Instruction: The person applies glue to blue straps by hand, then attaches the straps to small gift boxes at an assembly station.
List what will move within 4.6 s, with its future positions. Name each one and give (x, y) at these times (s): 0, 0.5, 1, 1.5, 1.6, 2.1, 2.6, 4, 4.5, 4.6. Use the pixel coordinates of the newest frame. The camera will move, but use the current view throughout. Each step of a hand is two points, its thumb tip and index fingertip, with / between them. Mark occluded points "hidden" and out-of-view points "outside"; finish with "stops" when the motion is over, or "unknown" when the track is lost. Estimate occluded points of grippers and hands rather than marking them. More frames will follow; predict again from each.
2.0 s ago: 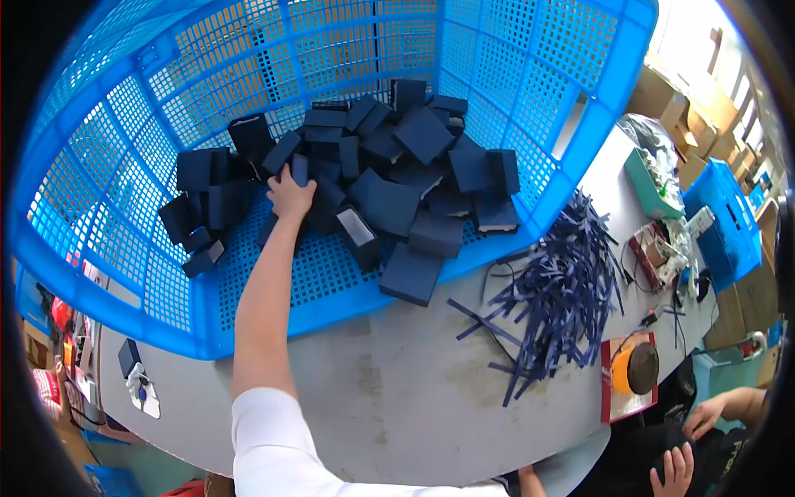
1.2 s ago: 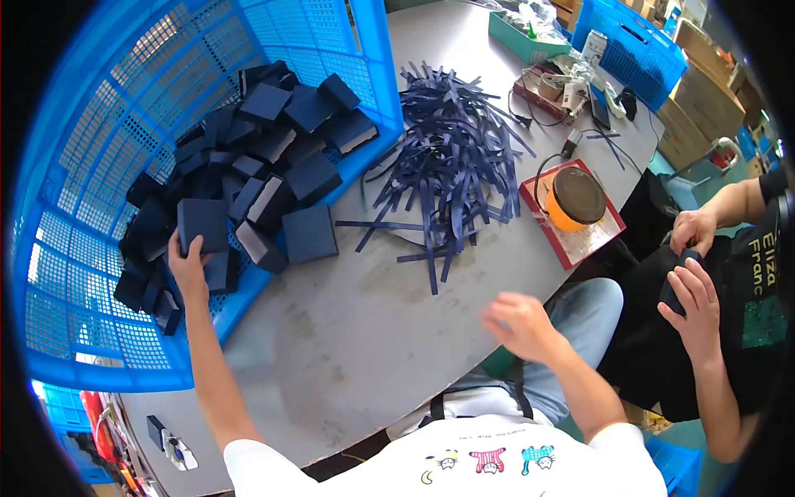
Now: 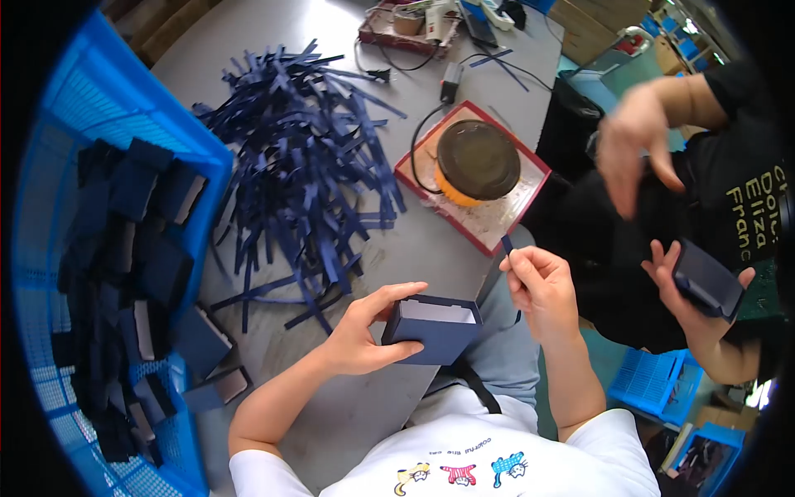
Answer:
navy gift box: (431, 329) (432, 329) (433, 328) (424, 323) (420, 321) (401, 337) (393, 346) (406, 323) (416, 322) (419, 322)
blue ribbon strap: (508, 248) (517, 248) (515, 247) (526, 268) (529, 274) (499, 324) (474, 333) (528, 260) (514, 263) (512, 260)
left hand: (416, 349)/(426, 288) (416, 346)/(429, 294) (417, 344)/(431, 294) (411, 330)/(412, 278) (408, 322)/(413, 273) (386, 347)/(396, 278) (381, 361)/(395, 288) (397, 320)/(401, 271) (408, 322)/(410, 275) (412, 322)/(413, 275)
right hand: (517, 252)/(507, 270) (524, 189)/(523, 209) (515, 185)/(516, 202) (554, 205)/(554, 224) (560, 210)/(560, 229) (475, 340)/(491, 340) (454, 345)/(468, 344) (577, 229)/(558, 227) (537, 199)/(532, 213) (530, 195)/(527, 207)

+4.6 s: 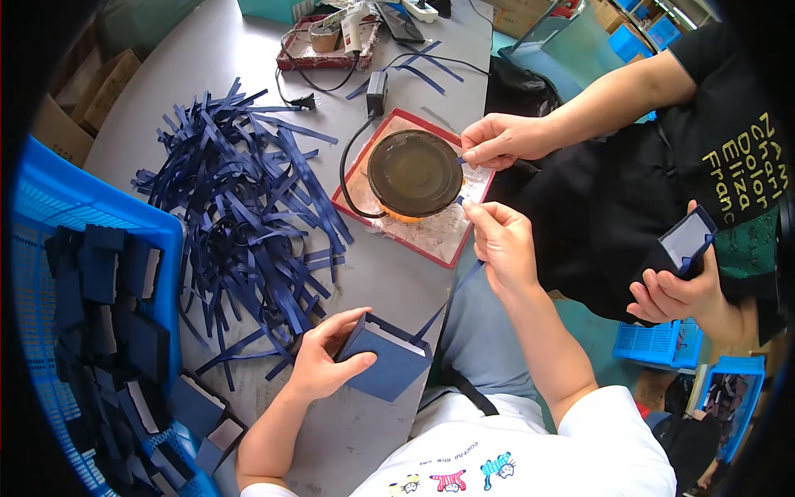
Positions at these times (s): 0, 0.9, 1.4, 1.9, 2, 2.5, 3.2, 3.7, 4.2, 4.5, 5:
navy gift box: (385, 357) (385, 365) (391, 398) (389, 400) (389, 400) (386, 391) (388, 384) (390, 379) (396, 405) (392, 373) (396, 370)
blue ribbon strap: (462, 281) (470, 308) (433, 347) (421, 351) (422, 350) (423, 306) (419, 305) (417, 305) (435, 346) (415, 296) (395, 302)
left hand: (377, 358)/(370, 310) (377, 364)/(371, 317) (382, 406)/(382, 353) (382, 408)/(382, 356) (383, 406)/(382, 355) (372, 398)/(371, 343) unknown
right hand: (473, 203)/(473, 216) (471, 240)/(476, 252) (411, 366)/(423, 362) (407, 367)/(417, 361) (408, 365)/(415, 358) (426, 296)/(421, 296) (465, 359)/(446, 355) (465, 382)/(419, 360) (460, 328)/(408, 306) (523, 297)/(495, 262) (434, 387)/(443, 376)

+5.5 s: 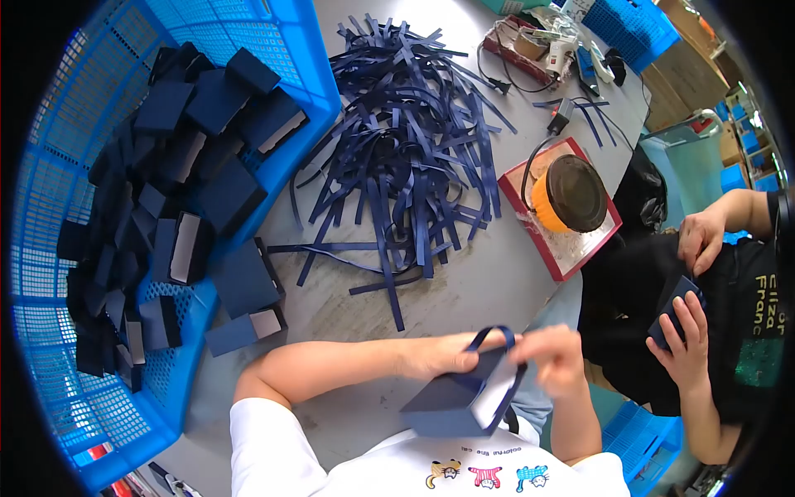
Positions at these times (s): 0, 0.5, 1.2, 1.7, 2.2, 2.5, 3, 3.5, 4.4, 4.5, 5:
navy gift box: (462, 395) (463, 406) (471, 387) (475, 383) (476, 381) (478, 379) (480, 328) (480, 335) (469, 338) (469, 336) (486, 341)
blue ribbon strap: (494, 331) (469, 366) (466, 356) (464, 349) (465, 348) (464, 344) (464, 294) (463, 305) (471, 303) (467, 300) (471, 312)
blue ribbon strap: hidden hidden (538, 315) (569, 294) (568, 289) (568, 292) (567, 306) (543, 320) (520, 305) (511, 305) (547, 298)
left hand: (478, 353)/(523, 344) (465, 405)/(493, 382) (472, 388)/(504, 357) (470, 382)/(500, 353) (474, 381)/(502, 353) (472, 378)/(501, 348) (480, 324)/(489, 288) (484, 333)/(494, 294) (484, 328)/(491, 291) (482, 326)/(491, 290) (492, 336)/(495, 296)
right hand: (530, 355)/(521, 348) (502, 246)/(506, 239) (559, 274)/(548, 270) (607, 236)/(602, 247) (603, 224)/(600, 238) (608, 237)/(606, 248) (593, 295)/(592, 306) (524, 351)/(531, 353) (522, 339)/(530, 347) (554, 317)/(547, 324) (530, 344)/(520, 339)

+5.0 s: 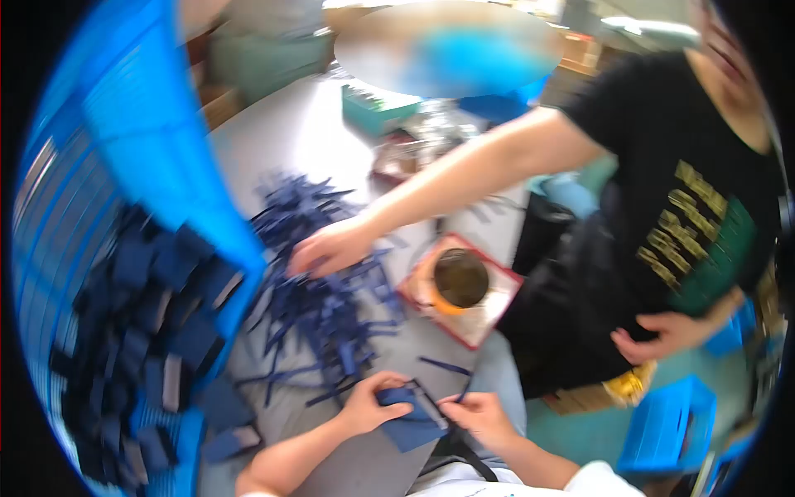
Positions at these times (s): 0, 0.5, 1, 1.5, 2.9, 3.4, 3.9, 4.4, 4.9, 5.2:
navy gift box: (412, 415) (415, 426) (414, 423) (417, 420) (427, 403) (455, 388) (454, 388) (444, 407) (438, 423) (437, 423)
blue ribbon strap: (393, 396) (400, 402) (399, 402) (400, 405) (411, 387) (438, 377) (437, 376) (424, 400) (418, 428) (416, 427)
blue ribbon strap: (452, 369) (470, 391) (470, 391) (486, 399) (501, 359) (499, 345) (503, 351) (491, 375) (481, 394) (474, 393)
left hand: (414, 410)/(409, 381) (419, 416)/(416, 394) (419, 417)/(415, 392) (421, 419)/(420, 392) (432, 397)/(428, 374) (458, 386)/(453, 364) (456, 386)/(452, 363) (445, 414)/(445, 378) (438, 437)/(441, 394) (438, 436)/(438, 395)
right hand: (449, 407)/(443, 406) (454, 423)/(457, 420) (452, 422)/(453, 420) (512, 376)/(497, 379) (501, 306)/(500, 315) (494, 291)/(494, 297) (499, 300)/(500, 306) (475, 385)/(483, 385) (472, 404)/(476, 402) (467, 401)/(471, 399)

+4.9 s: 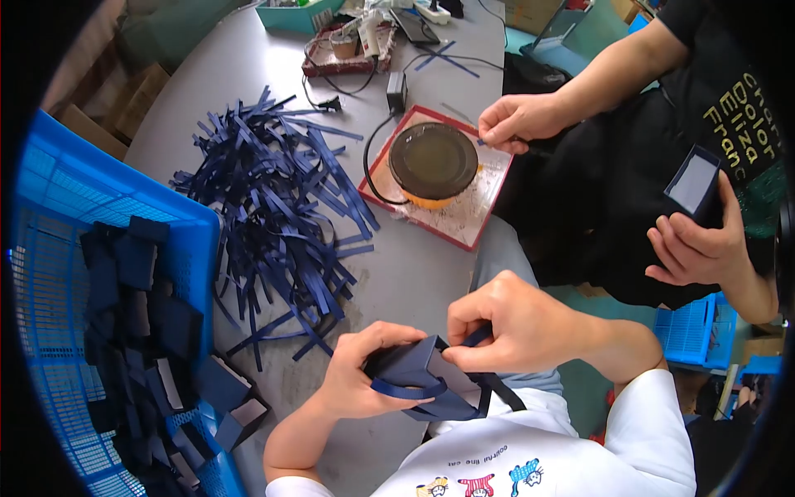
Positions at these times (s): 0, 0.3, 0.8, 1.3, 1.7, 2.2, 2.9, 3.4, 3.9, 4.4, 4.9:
navy gift box: (426, 379) (425, 378) (409, 380) outside hidden hidden hidden hidden hidden hidden hidden
navy gift box: (241, 424) (241, 424) (241, 424) (241, 424) (241, 424) (270, 417) (422, 348) (437, 338) (437, 339) (417, 338) (415, 368)
blue ribbon strap: (400, 390) (398, 388) (362, 374) outside hidden hidden hidden hidden hidden hidden hidden
blue ribbon strap: (477, 335) (467, 333) (439, 309) (411, 473) hidden hidden hidden hidden hidden hidden hidden
blue ribbon strap: hidden hidden hidden hidden (310, 368) (383, 430) (480, 292) (482, 248) (480, 244) (498, 300) (488, 354)
left hand: (430, 396)/(423, 337) (430, 395)/(420, 339) (403, 383)/(384, 333) outside/(378, 496) outside (274, 431)/(232, 408) (417, 364)/(410, 294) (433, 345)/(430, 288) (433, 345)/(432, 287) (411, 339)/(408, 280) (414, 381)/(408, 311)
right hand: (464, 355)/(472, 346) (458, 349)/(466, 340) (465, 304)/(458, 294) (399, 357)/(397, 352) (340, 359)/(331, 363) (370, 404)/(353, 395) (482, 253)/(472, 256) (492, 174)/(494, 183) (478, 171)/(484, 180) (489, 257)/(495, 261) (469, 371)/(482, 365)

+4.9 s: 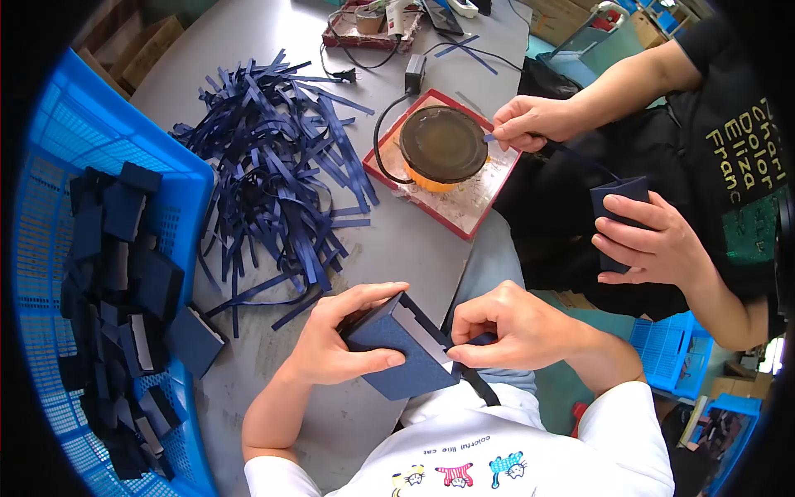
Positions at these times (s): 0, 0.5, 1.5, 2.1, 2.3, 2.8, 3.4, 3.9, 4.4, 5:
navy gift box: (401, 348) (407, 347) (374, 327) (432, 305) (431, 306) (426, 307) (422, 361) (420, 359) (399, 344) (373, 399)
blue ribbon strap: (482, 339) (475, 334) (494, 248) (501, 238) (498, 234) (508, 256) (476, 312) (459, 310) (390, 281) (354, 375)
left hand: (404, 360)/(406, 286) (411, 361)/(412, 288) (382, 327)/(371, 274) (443, 305)/(441, 254) unknown
right hand: (462, 354)/(474, 350) (465, 344)/(469, 336) (552, 202)/(534, 208) (504, 162)/(499, 177) (494, 160)/(491, 173) (499, 194)/(502, 205) (453, 331)/(464, 328) (447, 320)/(454, 304) (442, 356)/(446, 346) (331, 238)/(340, 226)

